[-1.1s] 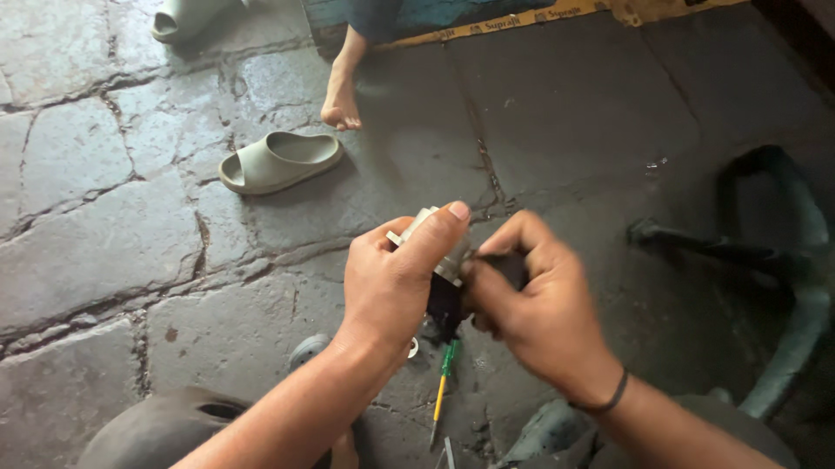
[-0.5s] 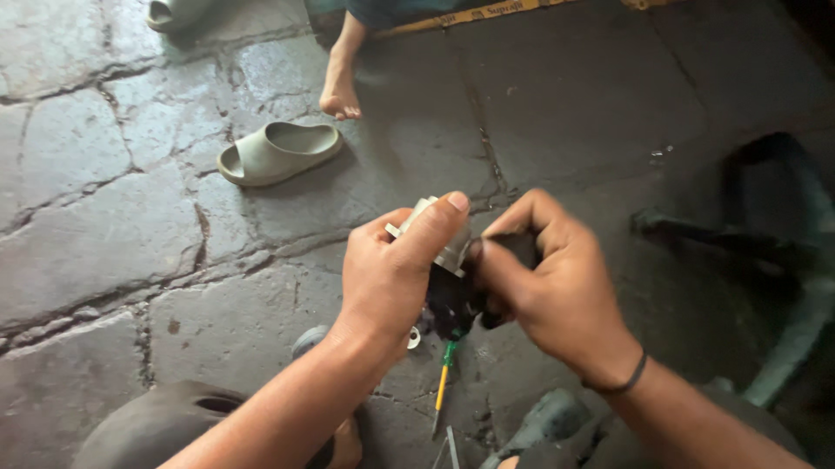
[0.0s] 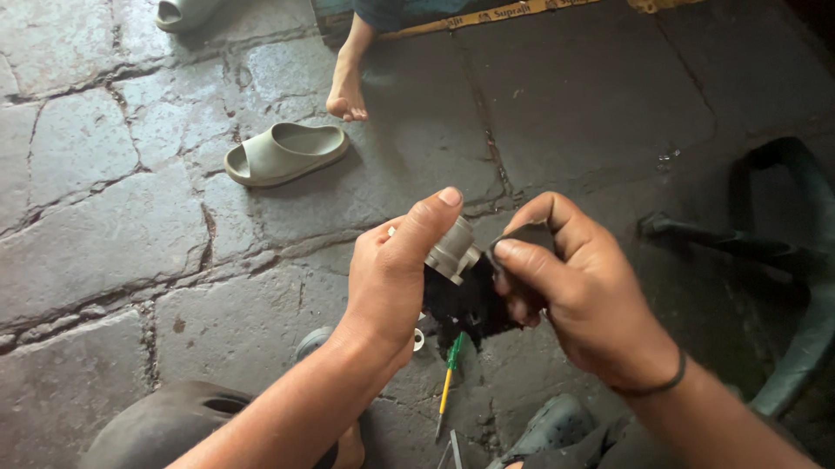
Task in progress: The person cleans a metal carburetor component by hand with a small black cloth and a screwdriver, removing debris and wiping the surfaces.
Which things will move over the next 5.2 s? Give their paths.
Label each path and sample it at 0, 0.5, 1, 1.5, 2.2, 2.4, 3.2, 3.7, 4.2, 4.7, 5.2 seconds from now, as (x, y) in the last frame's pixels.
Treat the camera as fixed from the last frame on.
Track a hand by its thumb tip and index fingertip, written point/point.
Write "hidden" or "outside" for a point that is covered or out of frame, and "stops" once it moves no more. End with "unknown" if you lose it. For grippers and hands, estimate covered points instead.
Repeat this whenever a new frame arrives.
metal carburetor body: (449, 248) (448, 249) (452, 252) (458, 252) (453, 251) (458, 251) (456, 242) (482, 239) (477, 250) (480, 223) (479, 245)
dark folded sandpaper piece: (526, 244) (510, 269) (493, 292) (517, 279) (494, 288) (502, 275) (551, 271) (565, 254) (541, 258) (536, 259) (534, 253)
frayed black cloth: (465, 300) (453, 309) (456, 324) (462, 317) (458, 312) (457, 322) (469, 306) (488, 298) (501, 319) (484, 288) (491, 327)
left hand: (443, 199)/(463, 240) (460, 210)/(462, 252) (462, 209)/(470, 252) (456, 208)/(470, 254) (456, 199)/(458, 242) (461, 204)/(468, 243) (430, 185)/(467, 225) (459, 182)/(494, 226) (447, 206)/(497, 254) (471, 225)/(476, 214) (456, 218)/(494, 247)
right hand: (508, 244)/(512, 238) (474, 273)/(491, 255) (486, 256)/(493, 264) (513, 236)/(505, 256) (489, 247)/(497, 257) (494, 234)/(500, 243) (546, 269)/(552, 263) (554, 252)/(557, 252) (512, 263)/(518, 258) (519, 255)/(517, 262) (524, 252)/(528, 251)

